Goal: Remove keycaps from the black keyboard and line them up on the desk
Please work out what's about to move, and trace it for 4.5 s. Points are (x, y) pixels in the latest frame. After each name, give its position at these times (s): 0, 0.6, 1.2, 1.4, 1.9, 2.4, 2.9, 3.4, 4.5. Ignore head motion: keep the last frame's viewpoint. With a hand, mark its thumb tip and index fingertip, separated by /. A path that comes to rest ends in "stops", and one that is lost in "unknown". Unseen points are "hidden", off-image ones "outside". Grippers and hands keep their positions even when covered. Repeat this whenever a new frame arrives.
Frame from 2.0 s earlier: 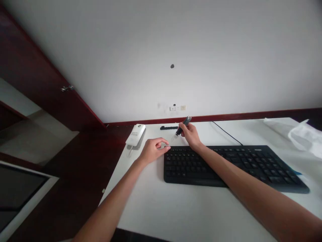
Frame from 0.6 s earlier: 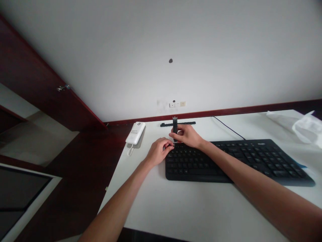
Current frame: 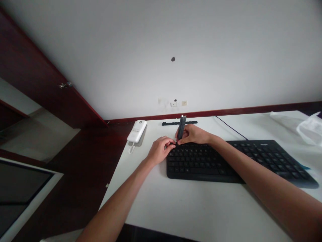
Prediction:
black keycap puller: (181, 128) (182, 129) (181, 129) (179, 129) (176, 127) (178, 126) (173, 134) (175, 135) (180, 126)
right hand: (179, 145)/(177, 139) (178, 145)/(177, 140) (177, 145)/(178, 139) (175, 144)/(177, 138) (173, 138)/(174, 136) (174, 139)/(173, 136) (176, 144)/(173, 145) (177, 146)/(175, 146) (181, 140)/(177, 136)

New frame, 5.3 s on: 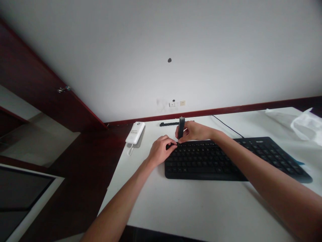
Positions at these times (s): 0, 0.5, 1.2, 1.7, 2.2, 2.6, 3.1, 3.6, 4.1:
black keycap puller: (181, 128) (182, 128) (177, 130) (179, 127) (179, 128) (178, 128) (177, 127) (178, 127) (171, 136)
right hand: (181, 143)/(178, 138) (180, 143)/(179, 138) (181, 144)/(177, 140) (177, 142)/(177, 136) (180, 143)/(176, 139) (179, 142)/(176, 138) (177, 142)/(175, 136) (176, 141)/(175, 136) (178, 144)/(172, 144)

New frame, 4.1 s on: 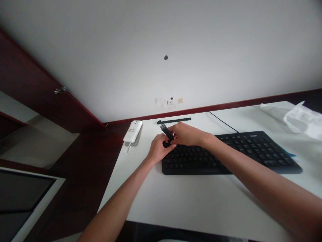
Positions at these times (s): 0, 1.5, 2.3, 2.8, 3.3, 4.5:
black keycap puller: (168, 133) (177, 125) (182, 125) (184, 124) (183, 123) (178, 131)
right hand: (174, 141)/(169, 141) (177, 137)/(177, 135) (180, 140)/(178, 138) (181, 136)/(180, 135) (180, 136)/(179, 134) (177, 143)/(176, 144)

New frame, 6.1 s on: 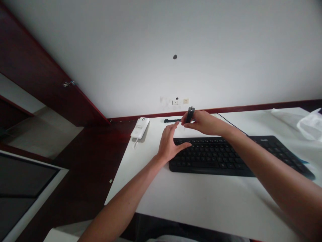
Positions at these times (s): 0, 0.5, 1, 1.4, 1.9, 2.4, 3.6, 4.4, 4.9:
black keycap puller: (189, 116) (167, 122) (153, 119) (151, 115) (153, 115) stops
black keycap: hidden hidden (179, 140) (182, 128) (175, 110) (171, 117) (169, 118) stops
left hand: (191, 144)/(179, 122) (169, 129)/(170, 128) (156, 121)/(158, 124) (154, 118)/(157, 120) (156, 118)/(159, 120) stops
right hand: (184, 126)/(181, 124) (179, 134)/(178, 130) (181, 141)/(175, 142) (186, 130)/(180, 129) (178, 111)/(176, 110) (176, 119)/(173, 117) (172, 117)/(171, 118) stops

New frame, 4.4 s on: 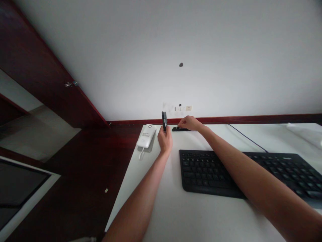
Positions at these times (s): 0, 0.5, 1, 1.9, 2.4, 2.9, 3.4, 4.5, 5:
black keycap: hidden hidden hidden hidden hidden hidden (192, 154) (182, 126) (182, 126)
right hand: (180, 126)/(179, 127) (180, 126)/(179, 127) (180, 126)/(179, 127) (180, 126)/(178, 127) (180, 124)/(178, 125) (194, 150)/(190, 148) (195, 155)/(192, 157) (183, 125)/(181, 125) (184, 125)/(183, 126)

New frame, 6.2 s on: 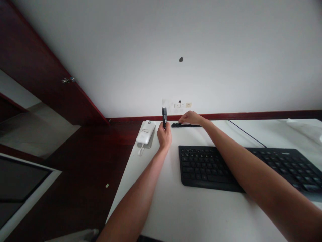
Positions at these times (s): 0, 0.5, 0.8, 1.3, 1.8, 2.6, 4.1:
right hand: (180, 121)/(180, 123) (180, 122)/(179, 123) (180, 121)/(179, 123) (180, 121)/(179, 123) (180, 121)/(180, 122) (179, 120)/(179, 122) (199, 154)/(195, 151)

